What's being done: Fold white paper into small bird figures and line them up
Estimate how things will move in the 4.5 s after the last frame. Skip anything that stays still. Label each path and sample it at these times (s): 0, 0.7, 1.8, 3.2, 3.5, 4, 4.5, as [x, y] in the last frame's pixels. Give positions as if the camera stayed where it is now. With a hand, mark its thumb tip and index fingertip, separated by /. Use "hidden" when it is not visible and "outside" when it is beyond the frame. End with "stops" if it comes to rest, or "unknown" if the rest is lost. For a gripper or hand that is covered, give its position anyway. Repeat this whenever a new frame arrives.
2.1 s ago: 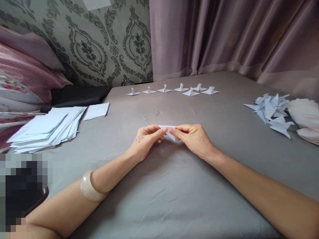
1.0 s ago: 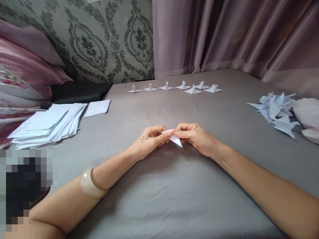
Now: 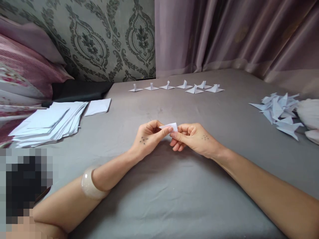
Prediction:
white folded paper: [171, 128] [171, 126] [164, 130] [166, 122] [167, 122] [166, 124] [167, 126]
left hand: [173, 129]/[166, 135] [170, 126]/[168, 135] [164, 120]/[164, 130] [169, 129]/[174, 129] [166, 126]/[173, 125] [167, 124]/[169, 125] [166, 123]/[168, 124]
right hand: [169, 133]/[171, 140] [170, 131]/[172, 137] [168, 126]/[169, 128] [169, 125]/[171, 126] [170, 125]/[172, 126] [170, 126]/[173, 121] [171, 126]/[176, 121]

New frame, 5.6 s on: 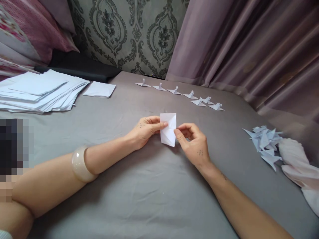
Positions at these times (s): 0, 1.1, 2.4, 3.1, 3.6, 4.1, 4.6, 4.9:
left hand: [169, 124]/[170, 123] [174, 122]/[168, 123] [170, 142]/[169, 135] [165, 143]/[168, 144] [172, 137]/[171, 140] [172, 136]/[168, 140] [171, 135]/[168, 138] [171, 136]/[167, 137]
right hand: [175, 132]/[176, 130] [174, 131]/[177, 138] [183, 142]/[174, 139] [184, 144]/[177, 141] [182, 141]/[179, 143] [182, 139]/[181, 142] [183, 139]/[182, 142] [186, 139]/[185, 139]

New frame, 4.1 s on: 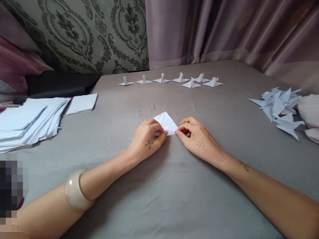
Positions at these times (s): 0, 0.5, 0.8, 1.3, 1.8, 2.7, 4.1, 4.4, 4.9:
left hand: [166, 132]/[163, 138] [164, 132]/[162, 135] [164, 132]/[162, 135] [164, 133]/[156, 137] [155, 132]/[159, 133] [162, 131]/[159, 136] [165, 138]/[169, 138] [167, 142]/[170, 138] [169, 144]/[176, 136]
right hand: [178, 132]/[178, 136] [179, 132]/[179, 135] [182, 131]/[181, 132] [181, 139]/[168, 138] [181, 139]/[167, 136] [181, 138]/[166, 135] [185, 140]/[171, 139] [194, 140]/[179, 139] [196, 137]/[184, 138]

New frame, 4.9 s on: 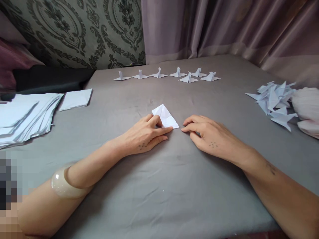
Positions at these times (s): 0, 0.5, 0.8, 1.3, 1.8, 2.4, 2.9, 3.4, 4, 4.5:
white folded paper: [165, 118] [165, 118] [164, 118] [161, 110] [162, 117] [164, 117] [165, 117] [167, 117] stops
left hand: [166, 138]/[173, 130] [162, 135]/[163, 134] [162, 135]/[163, 135] [156, 121]/[156, 108] [164, 130]/[159, 132] [158, 128]/[160, 122] [161, 124]/[161, 117] [165, 132]/[168, 131] [167, 136]/[174, 131] [171, 140]/[172, 131]
right hand: [193, 131]/[181, 132] [189, 134]/[174, 132] [178, 124]/[179, 125] [179, 120]/[175, 122] [178, 128]/[177, 130] [180, 130]/[170, 132] [179, 132]/[168, 131] [183, 134]/[171, 133] [195, 130]/[184, 133] [188, 126]/[181, 125]

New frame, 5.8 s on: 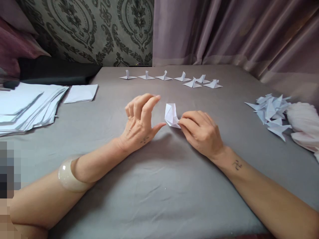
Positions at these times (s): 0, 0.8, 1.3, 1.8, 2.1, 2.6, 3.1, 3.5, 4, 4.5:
white folded paper: [171, 116] [166, 123] [168, 120] [167, 120] [168, 120] [170, 120] [171, 120] [172, 120] [172, 119] [170, 113]
left hand: [167, 123]/[160, 103] [156, 125]/[161, 131] [166, 128]/[158, 134] [163, 131]/[163, 131] [155, 130]/[162, 131] [165, 124]/[162, 123] [168, 133]/[170, 134] [169, 137]/[174, 134] [174, 140]/[180, 131] [164, 121]/[165, 107]
right hand: [184, 124]/[179, 127] [184, 128]/[174, 129] [179, 129]/[179, 132] [183, 132]/[174, 131] [186, 135]/[174, 133] [184, 136]/[172, 132] [188, 137]/[174, 135] [198, 136]/[183, 137] [189, 127]/[184, 128] [186, 123]/[181, 126]

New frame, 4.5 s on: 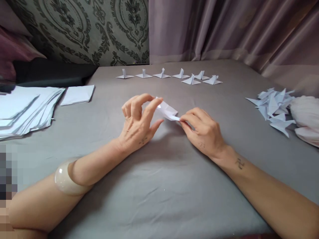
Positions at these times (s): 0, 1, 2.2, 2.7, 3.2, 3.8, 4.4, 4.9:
white folded paper: [168, 112] [168, 119] [170, 119] [171, 119] [170, 118] [168, 115] [145, 105] [143, 106]
left hand: [162, 120]/[162, 106] [165, 129]/[167, 122] [169, 135]/[169, 134] [172, 137]/[176, 132] [173, 134]/[175, 129] [162, 115]/[163, 117] [136, 98]/[138, 102] [135, 98]/[137, 102]
right hand: [184, 122]/[180, 124] [180, 129]/[179, 130] [190, 137]/[179, 139] [196, 136]/[182, 135] [183, 128]/[182, 125] [177, 113]/[177, 111] [149, 103]/[157, 103] [148, 111]/[156, 108]

